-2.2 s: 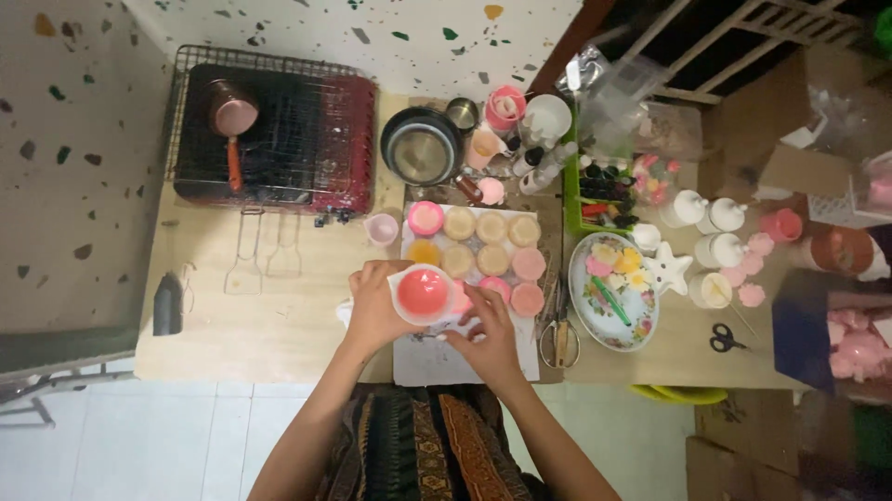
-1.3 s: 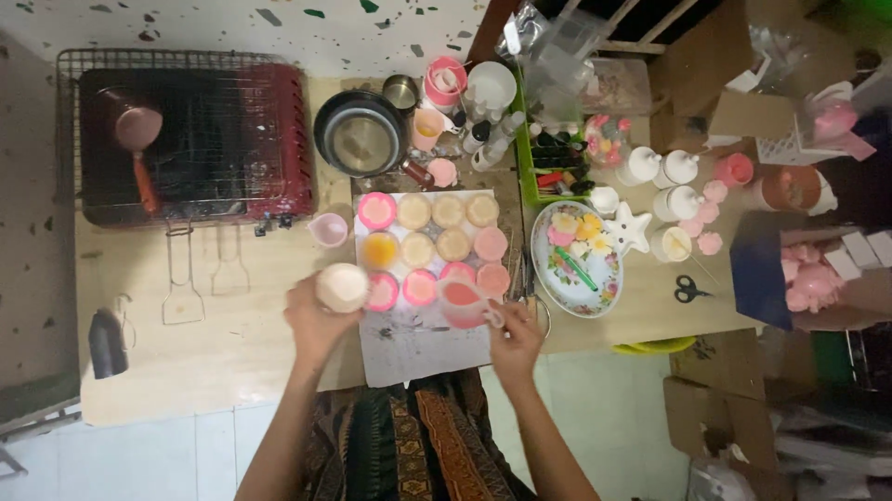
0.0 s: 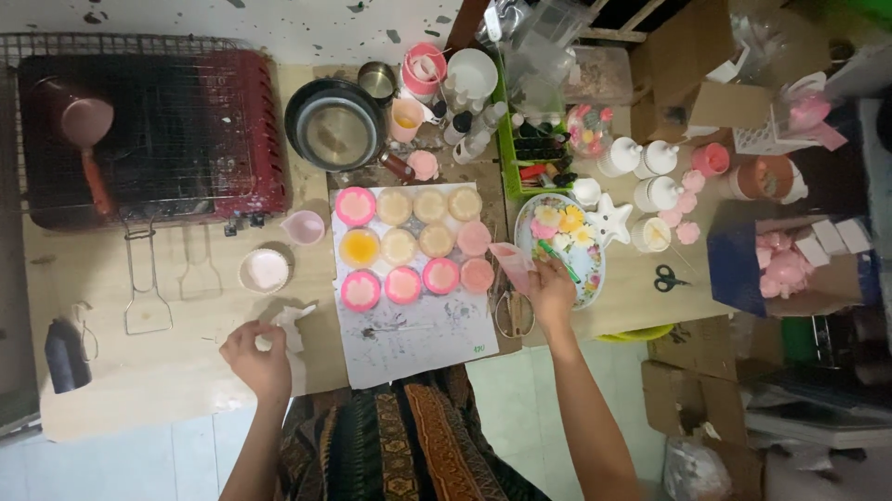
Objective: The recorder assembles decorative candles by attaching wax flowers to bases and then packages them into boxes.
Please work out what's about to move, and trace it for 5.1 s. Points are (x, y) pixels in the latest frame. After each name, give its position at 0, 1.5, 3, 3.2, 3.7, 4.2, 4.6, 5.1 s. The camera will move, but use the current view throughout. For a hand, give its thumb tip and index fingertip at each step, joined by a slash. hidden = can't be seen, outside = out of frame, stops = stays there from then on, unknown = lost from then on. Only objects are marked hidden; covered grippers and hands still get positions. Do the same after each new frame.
translucent plastic pouring cup: (514, 267) (518, 265) (538, 259) (536, 260) (530, 256) (527, 253) (530, 253) (526, 289)
left hand: (277, 330)/(271, 329) (272, 355)/(265, 357) (318, 333)/(302, 322) (317, 332)/(309, 323) stops
right hand: (533, 272)/(535, 259) (538, 266)/(539, 255) (558, 262)/(564, 250) (556, 263)/(562, 252) (549, 254)/(553, 245) (545, 253)/(547, 243) (548, 252)/(554, 245) (545, 287)/(546, 277)

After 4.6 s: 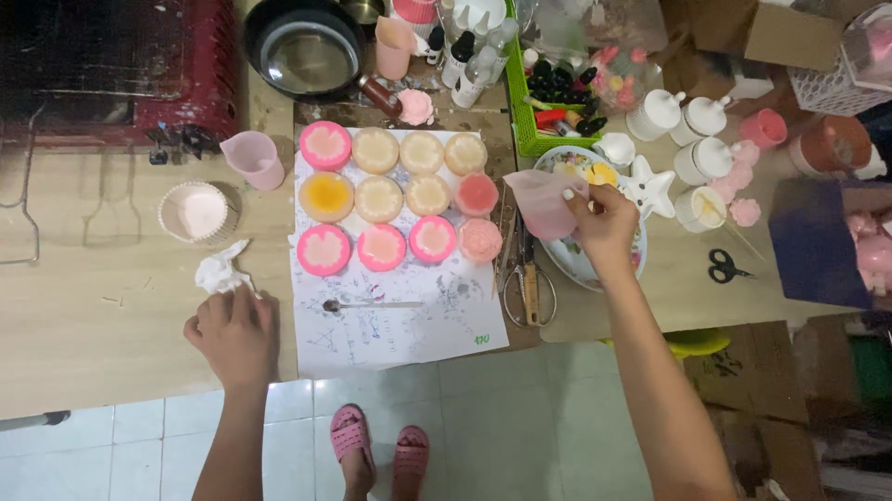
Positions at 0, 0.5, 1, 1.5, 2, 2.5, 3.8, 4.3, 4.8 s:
translucent plastic pouring cup: (545, 202) (540, 244) (538, 246) (538, 244) (538, 242) (539, 238) (579, 224) (579, 232) (578, 244)
right hand: (570, 197)/(577, 189) (566, 240)/(567, 226) (564, 245)/(562, 227) (563, 243)/(563, 227) (564, 243)/(561, 226) (564, 234)/(562, 222) (608, 224)/(609, 221) (623, 232)/(620, 230) (614, 243)/(619, 236)

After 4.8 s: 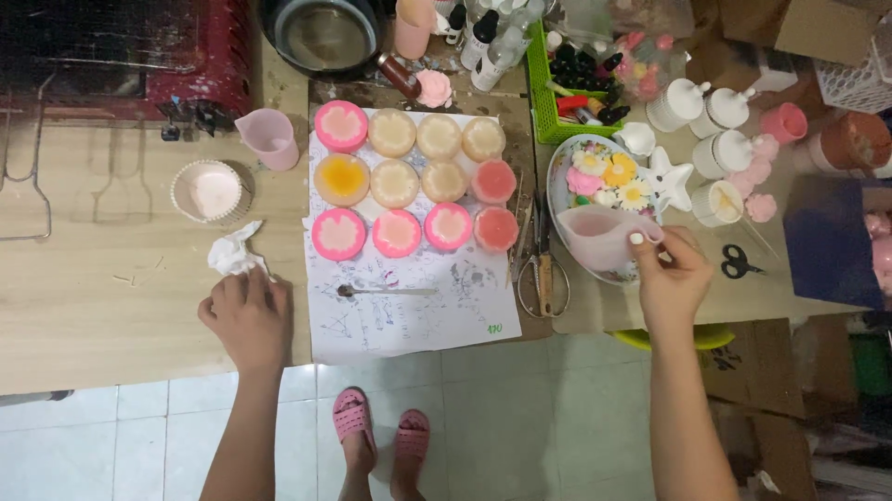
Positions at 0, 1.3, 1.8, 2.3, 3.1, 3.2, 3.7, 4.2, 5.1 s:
translucent plastic pouring cup: (599, 237) outside outside outside outside outside (194, 121) (200, 188) (212, 186)
left hand: (274, 283)/(262, 269) (296, 289)/(263, 266) (326, 290)/(288, 266) (333, 297)/(290, 268) (332, 302)/(288, 269) (326, 301)/(286, 270) (298, 292)/(262, 263) (276, 303)/(246, 276) (195, 271)/(253, 234)
right hand: (637, 236)/(643, 230) outside outside outside outside outside (230, 107)/(247, 125) (238, 205)/(238, 189) (257, 342)/(270, 314)

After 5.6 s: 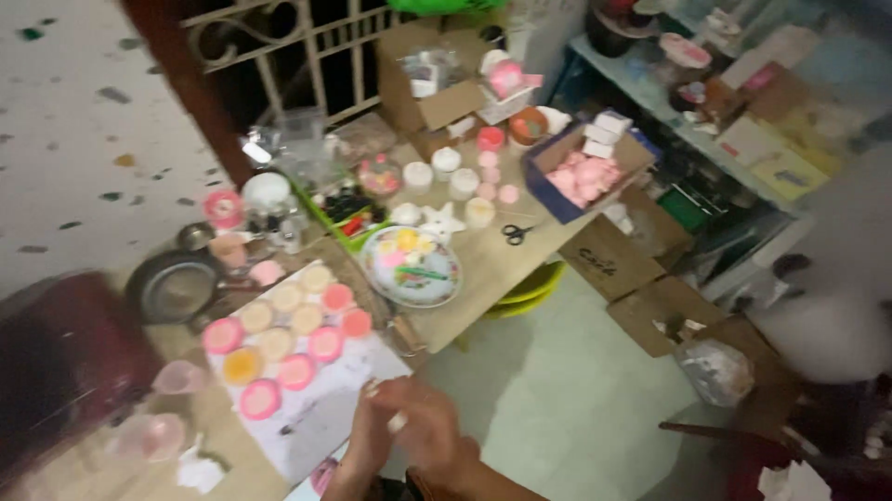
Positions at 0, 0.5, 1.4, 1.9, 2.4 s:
blue cardboard box of pink wax flowers: (585, 170) (585, 170) (585, 170) (587, 175) (575, 196)
left hand: (368, 393)/(394, 382) (572, 363)/(568, 329) (485, 259)/(478, 259) (504, 279)/(501, 282) (567, 330)/(543, 333)
right hand: (398, 414)/(377, 397) (538, 349)/(514, 366) (587, 236)/(585, 240) (656, 152)/(652, 158) (628, 140)/(626, 142)

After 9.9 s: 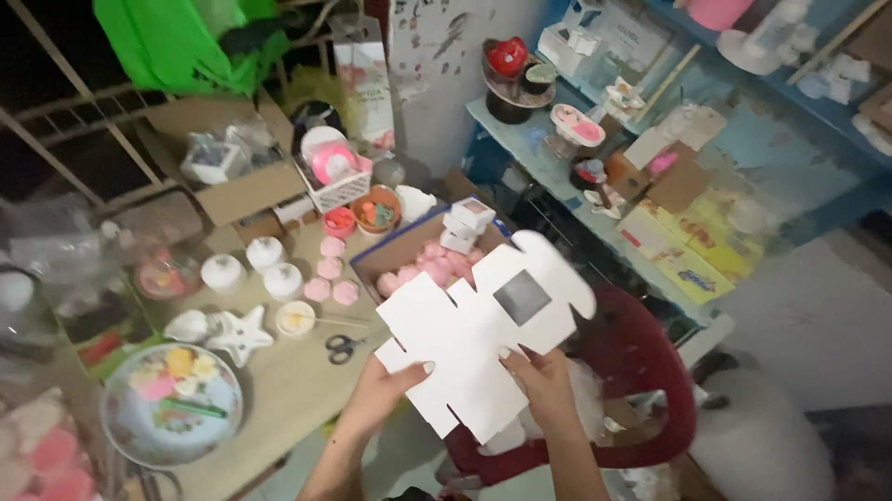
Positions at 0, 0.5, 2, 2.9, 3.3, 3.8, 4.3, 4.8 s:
white die-cut box blank with window: (474, 338) (392, 317) (334, 305) (375, 334) (365, 363) (369, 369) (363, 372) (353, 350)
left hand: (426, 369)/(428, 345) (332, 387)/(350, 324) (338, 315)/(308, 266) (349, 308)/(351, 290) (338, 301)/(385, 310) (355, 310)/(388, 309) (355, 311)/(382, 307) (347, 300)/(396, 307)
right hand: (509, 356)/(508, 335) (425, 323)/(430, 311) (415, 268)/(414, 247) (396, 292)/(390, 285) (394, 311)/(395, 303) (387, 331)/(377, 317) (389, 327)/(382, 319) (396, 348)/(385, 330)

